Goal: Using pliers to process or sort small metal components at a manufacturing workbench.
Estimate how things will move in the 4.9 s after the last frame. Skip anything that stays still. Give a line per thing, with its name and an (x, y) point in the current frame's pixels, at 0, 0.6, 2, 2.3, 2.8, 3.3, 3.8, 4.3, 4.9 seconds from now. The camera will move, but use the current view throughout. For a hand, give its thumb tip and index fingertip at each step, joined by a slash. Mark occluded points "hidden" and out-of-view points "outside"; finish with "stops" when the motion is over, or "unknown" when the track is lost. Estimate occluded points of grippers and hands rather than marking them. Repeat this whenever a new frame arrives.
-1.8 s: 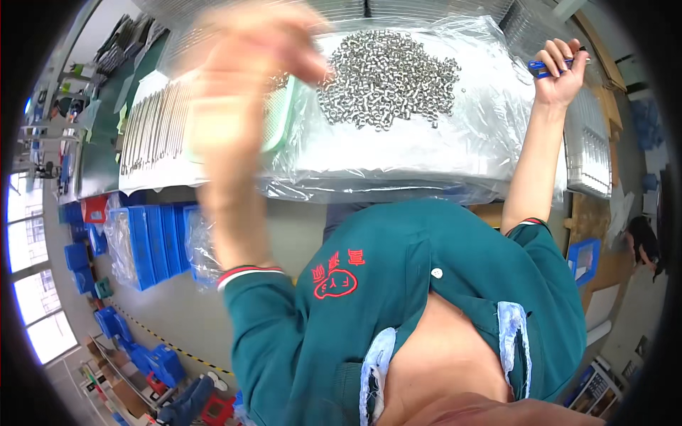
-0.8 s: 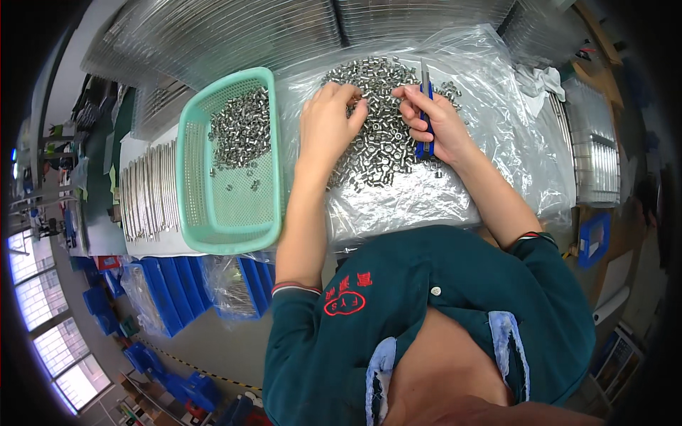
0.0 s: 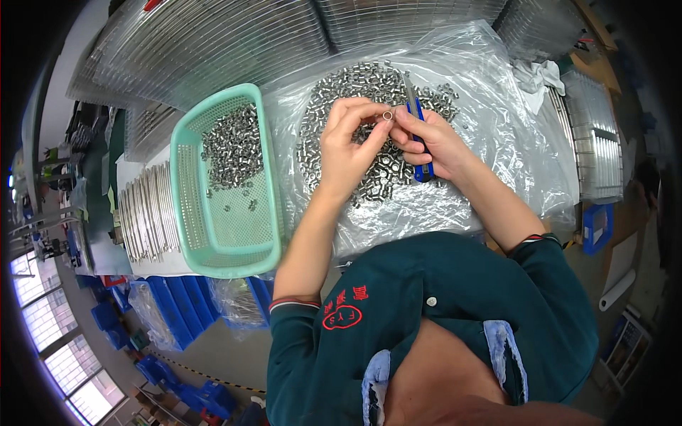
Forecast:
small metal ring: (388, 115) (396, 114) (390, 115) (391, 116) (392, 115) (324, 86) hidden hidden hidden
left hand: (386, 123)/(383, 107) (363, 112)/(355, 97) (384, 123)/(386, 109) (389, 125)/(389, 109) (386, 123)/(384, 106) (316, 90)/(325, 82) (343, 117)/(337, 110) (377, 114)/(376, 102) (384, 116)/(383, 106)
right hand: (398, 112)/(397, 125) (403, 104)/(382, 120) (398, 111)/(394, 119) (399, 110)/(392, 117) (399, 108)/(395, 119) (424, 82)/(403, 107) (432, 80)/(409, 109) (398, 106)/(388, 113) (396, 108)/(392, 118)

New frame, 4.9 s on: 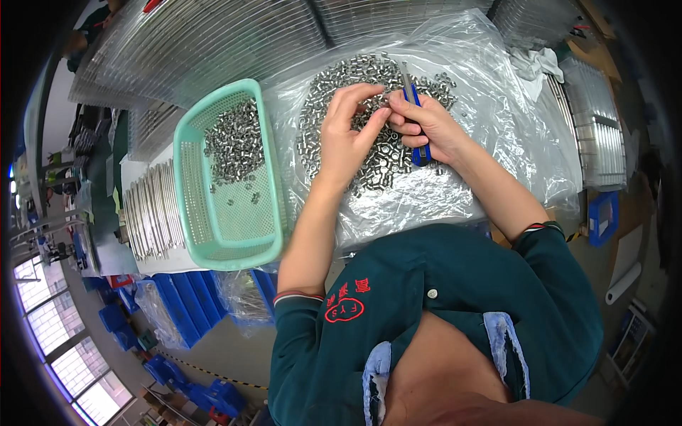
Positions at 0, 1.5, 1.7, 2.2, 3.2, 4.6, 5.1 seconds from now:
blue utility knife: (415, 112) (414, 115) (414, 115) (416, 113) (418, 109) (416, 83) (409, 96)
small metal ring: (388, 99) (386, 101) (385, 101) (385, 103) (383, 100) (358, 89) (362, 92)
left hand: (383, 106)/(381, 96) (382, 109)/(379, 95) (381, 108)/(379, 94) (382, 108)/(376, 91) (380, 109)/(375, 96) (357, 95)/(352, 85) (357, 95)/(359, 86)
right hand: (394, 97)/(390, 108) (394, 98)/(394, 111) (394, 99)/(393, 110) (394, 100)/(380, 101) (392, 102)/(384, 98) (414, 84)/(403, 77) (399, 101)/(395, 87)

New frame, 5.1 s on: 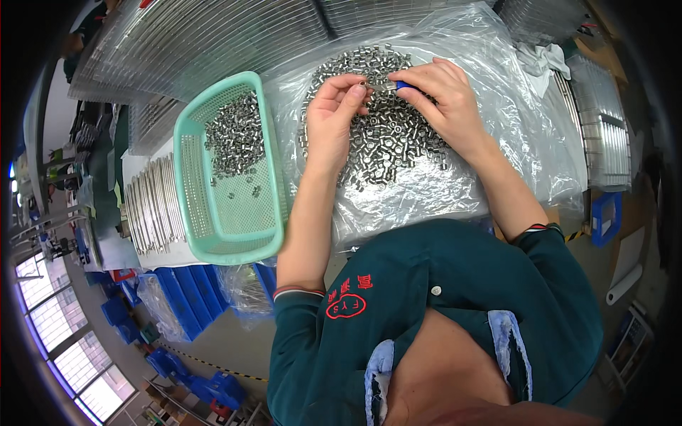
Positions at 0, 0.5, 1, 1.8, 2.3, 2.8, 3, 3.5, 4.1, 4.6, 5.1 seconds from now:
blue utility knife: (412, 88) (410, 86) (409, 91) (405, 97) (404, 97) (433, 69) (432, 75) (439, 90) (419, 106) stops
small metal ring: (364, 84) (362, 86) (362, 90) (359, 101) (359, 109) (254, 96) hidden hidden hidden hidden hidden
small metal ring: hidden hidden hidden hidden hidden hidden hidden hidden (389, 98) (400, 87) (393, 95)
left hand: (360, 87)/(361, 78) (357, 86)/(366, 88) (354, 86)/(365, 90) (353, 83)/(357, 114) (359, 90)/(353, 118) (250, 94)/(277, 89) (237, 102)/(274, 67) (368, 101)/(354, 95) (387, 104)/(381, 92) (380, 101)/(368, 93) (385, 100)/(375, 87)
right hand: (403, 94)/(398, 79) (402, 92)/(399, 77) (399, 99)/(394, 83) (399, 102)/(391, 87) (399, 105)/(392, 90) (422, 73)/(416, 57) (434, 59)/(418, 50) (425, 60)/(407, 67) (399, 92)/(395, 104) (407, 79)/(390, 94) (403, 84)/(395, 98)

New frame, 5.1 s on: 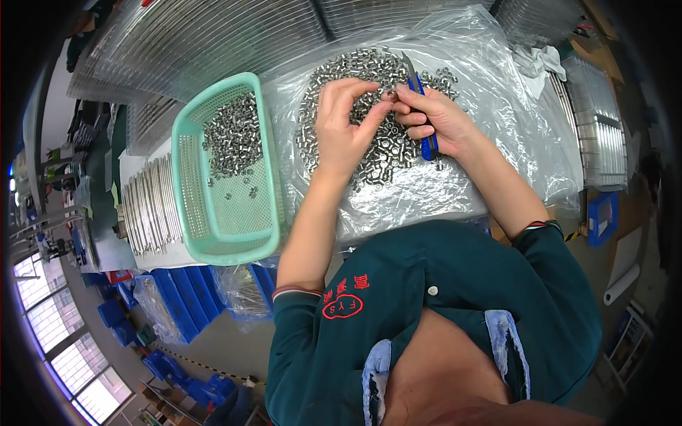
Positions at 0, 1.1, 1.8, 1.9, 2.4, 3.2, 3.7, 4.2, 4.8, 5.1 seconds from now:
blue utility knife: (421, 105) (423, 101) (408, 96) (408, 94) (420, 79) (420, 104) (420, 107) (428, 97) (418, 107) (420, 106)
small metal ring: (391, 96) (373, 86) (365, 84) (365, 84) (354, 83) (389, 97) (335, 81) hidden hidden hidden
left hand: (383, 101)/(373, 88) (371, 91)/(373, 80) (361, 90)/(359, 81) (361, 90)/(358, 82) (343, 83)/(355, 76) (385, 103)/(375, 73) (330, 94)/(330, 79) (342, 92)/(331, 88) (384, 102)/(380, 90) (386, 104)/(385, 89)
right hand: (401, 85)/(393, 100) (410, 78)/(391, 90) (400, 99)/(394, 82) (399, 97)/(395, 81) (412, 85)/(404, 66) (399, 90)/(395, 105) (401, 84)/(386, 100) (423, 66)/(407, 90) (396, 93)/(395, 104) (396, 92)/(397, 104)

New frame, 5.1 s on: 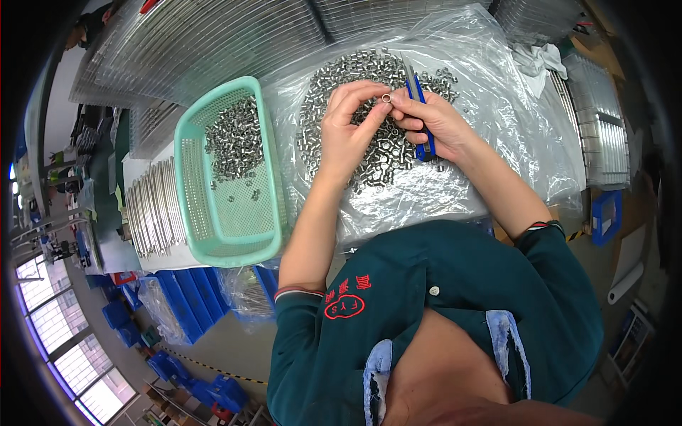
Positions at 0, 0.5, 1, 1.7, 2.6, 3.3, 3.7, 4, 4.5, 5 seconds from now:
small metal ring: hidden hidden hidden hidden hidden (355, 87) (388, 102) stops
left hand: (386, 106)/(384, 91) (355, 102)/(351, 96) (386, 104)/(380, 92) (383, 103)/(382, 91) (266, 112)/(276, 95) (354, 101)/(344, 89) (384, 107)/(376, 90) (384, 109)/(380, 96) (351, 104)/(347, 103) (387, 110)/(382, 96)
right hand: (395, 94)/(396, 106) (400, 85)/(383, 102) (398, 92)/(394, 106) (396, 95)/(393, 104) (399, 86)/(378, 97) (398, 90)/(381, 100) (394, 97)/(396, 109) (397, 89)/(397, 102) (399, 87)/(383, 106) (396, 94)/(394, 107)

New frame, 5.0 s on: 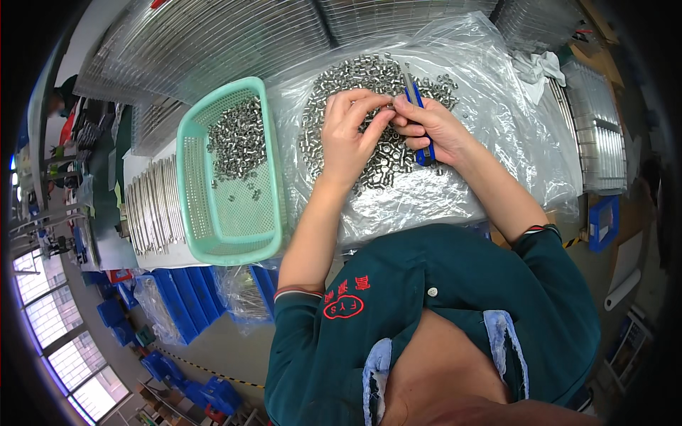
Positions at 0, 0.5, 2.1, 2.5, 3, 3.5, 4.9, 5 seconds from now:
small metal ring: hidden hidden hidden (378, 98) (390, 102) (396, 101) (391, 102) (391, 102)
left hand: (389, 114)/(384, 100) (385, 112)/(382, 99) (339, 102)/(332, 93) (372, 103)/(367, 94) (387, 111)/(383, 99) (361, 99)/(364, 101) (388, 112)/(387, 96) (387, 111)/(386, 97)
right hand: (397, 98)/(395, 111) (397, 99)/(397, 110) (400, 93)/(384, 103) (397, 96)/(384, 105) (396, 99)/(397, 111) (401, 91)/(385, 109) unknown

